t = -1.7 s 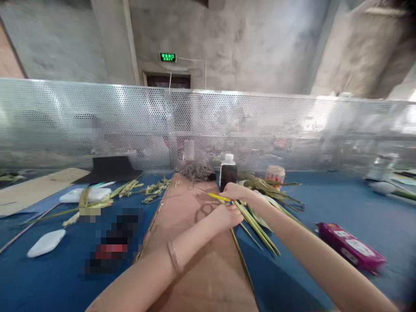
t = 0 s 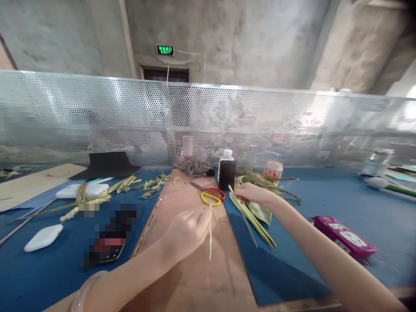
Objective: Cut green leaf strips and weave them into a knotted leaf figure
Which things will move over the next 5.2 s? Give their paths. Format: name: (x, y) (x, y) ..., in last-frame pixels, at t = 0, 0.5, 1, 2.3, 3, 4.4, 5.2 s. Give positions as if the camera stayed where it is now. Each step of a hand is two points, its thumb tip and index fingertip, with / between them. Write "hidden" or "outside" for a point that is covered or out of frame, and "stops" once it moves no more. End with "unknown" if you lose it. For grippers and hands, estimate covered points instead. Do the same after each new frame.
red and yellow scissors: (209, 194) (209, 194) (209, 194) (209, 194) hidden (204, 195) (209, 205)
wide pale green leaf: hidden hidden hidden (234, 174) (186, 220) (178, 190) (160, 178)
thin pale leaf strip: (211, 231) (231, 208) (224, 203) hidden hidden hidden hidden
left hand: (204, 220)/(206, 225) (238, 223)/(243, 224) (232, 222)/(239, 224) (225, 203)/(228, 204) (185, 198)/(186, 193) (180, 199)/(179, 197) (164, 185)/(163, 184)
right hand: (231, 201)/(232, 199) (259, 190)/(261, 187) (268, 195)/(269, 192) (243, 182)/(240, 182) unknown

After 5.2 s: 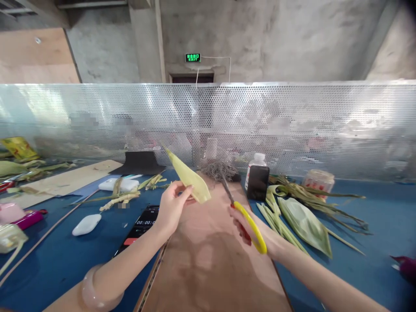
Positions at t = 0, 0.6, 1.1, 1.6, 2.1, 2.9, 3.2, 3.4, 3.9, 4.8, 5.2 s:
red and yellow scissors: (242, 214) (231, 234) (229, 233) (230, 235) (231, 236) (230, 239) (229, 238) (229, 239) (229, 237) (228, 245) (241, 218)
wide pale green leaf: (189, 178) (184, 176) (189, 178) (190, 178) (192, 178) (195, 179) (197, 181) (198, 181) (201, 185) (170, 175) (213, 199)
left hand: (193, 186)/(192, 184) (192, 186)/(189, 186) (195, 189)/(193, 189) (195, 190)/(195, 191) (194, 189)/(196, 194) (200, 195)/(203, 206) (203, 197)/(205, 209) (204, 199)/(206, 211) (207, 202)/(208, 214) (185, 185)/(188, 189) (210, 213)/(218, 221)
right hand: (228, 207)/(232, 217) (216, 230)/(227, 237) (216, 231)/(226, 238) (217, 230)/(228, 239) (218, 232)/(227, 243) (216, 235)/(228, 243) (216, 236)/(230, 243) (217, 234)/(230, 244) (216, 233)/(227, 243) (214, 242)/(227, 248) (242, 216)/(242, 215)

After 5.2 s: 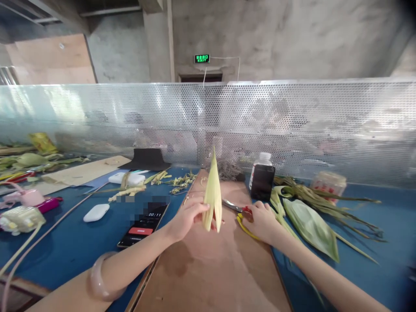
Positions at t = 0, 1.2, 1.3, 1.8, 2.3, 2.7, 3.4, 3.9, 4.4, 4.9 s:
red and yellow scissors: (242, 216) (257, 218) stops
wide pale green leaf: (213, 193) (221, 220) (224, 223) (217, 222) (222, 224) (222, 216) (222, 231) (214, 238) (205, 249) (209, 249)
left hand: (210, 207)/(218, 215) (219, 210)/(217, 219) (223, 215)/(220, 223) (216, 204)/(216, 210) (218, 207)/(219, 214) (215, 205)/(214, 214) (223, 209)/(224, 214) (218, 209)/(221, 219) (215, 208)/(214, 216) (223, 216)/(218, 226)
right hand: (243, 214)/(244, 214) (226, 213)/(224, 219) (226, 213)/(223, 217) (226, 206)/(228, 218) (231, 205)/(231, 212) (231, 206)/(232, 214) (227, 208)/(226, 219) (222, 211)/(225, 217) (227, 211)/(228, 221) (232, 207)/(227, 214)

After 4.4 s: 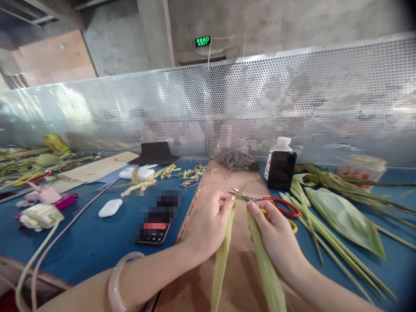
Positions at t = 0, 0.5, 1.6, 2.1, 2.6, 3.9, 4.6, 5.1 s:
wide pale green leaf: (225, 244) (229, 245) (212, 243) (217, 240) (212, 240) (219, 238) (225, 240) (226, 240)
left hand: (233, 199)/(231, 209) (243, 208)/(238, 219) (232, 193)/(229, 205) (234, 194)/(231, 207) (222, 184)/(217, 196) (231, 197)/(236, 192) (241, 201)/(240, 191) (239, 203)/(245, 199)
right hand: (248, 202)/(249, 213) (253, 198)/(246, 206) (268, 187)/(267, 198) (243, 206)/(240, 206) (249, 202)/(247, 218) (249, 204)/(243, 208) (243, 200)/(240, 207) (231, 209)/(228, 208)

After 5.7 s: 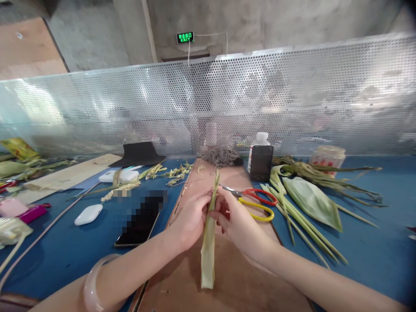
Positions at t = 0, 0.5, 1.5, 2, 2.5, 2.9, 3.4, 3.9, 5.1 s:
red and yellow scissors: (252, 200) (252, 200) (252, 200) (252, 200) (252, 200) (252, 200) (252, 200) (246, 200) (240, 186)
wide pale green leaf: (209, 234) (209, 234) (210, 234) (210, 235) (215, 233) (211, 229) (219, 215) (214, 198) (188, 172)
left hand: (218, 196)/(226, 195) (222, 196)/(227, 191) (219, 193)/(226, 187) (224, 198)/(229, 190) (219, 195)/(225, 184) (213, 193)/(220, 179) (218, 202)/(230, 197) (217, 207)/(219, 186) (194, 181)/(189, 171)
right hand: (214, 214)/(211, 203) (213, 215)/(215, 190) (213, 209)/(218, 216) (215, 207)/(221, 215) (217, 203)/(223, 205) (211, 217)/(211, 217) (223, 203)/(220, 202) (243, 202)/(245, 206) (242, 194)/(247, 186)

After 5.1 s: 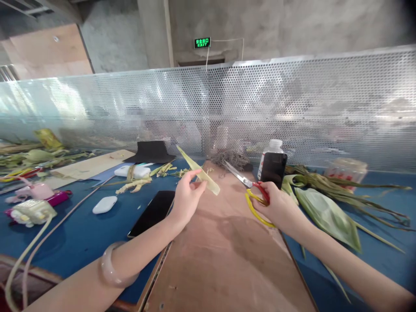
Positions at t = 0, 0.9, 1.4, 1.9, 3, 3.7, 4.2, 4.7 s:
red and yellow scissors: (253, 191) (243, 215) (242, 217) stops
wide pale green leaf: (200, 172) (190, 162) (195, 165) (194, 165) (195, 165) (197, 165) stops
left hand: (206, 181)/(201, 171) (206, 183)/(192, 162) (209, 186)/(197, 164) (209, 185)/(196, 163) (211, 187)/(197, 165) (210, 187)/(199, 164) stops
right hand: (252, 199)/(257, 192) (233, 215)/(241, 223) (233, 219)/(240, 225) (233, 217)/(240, 225) stops

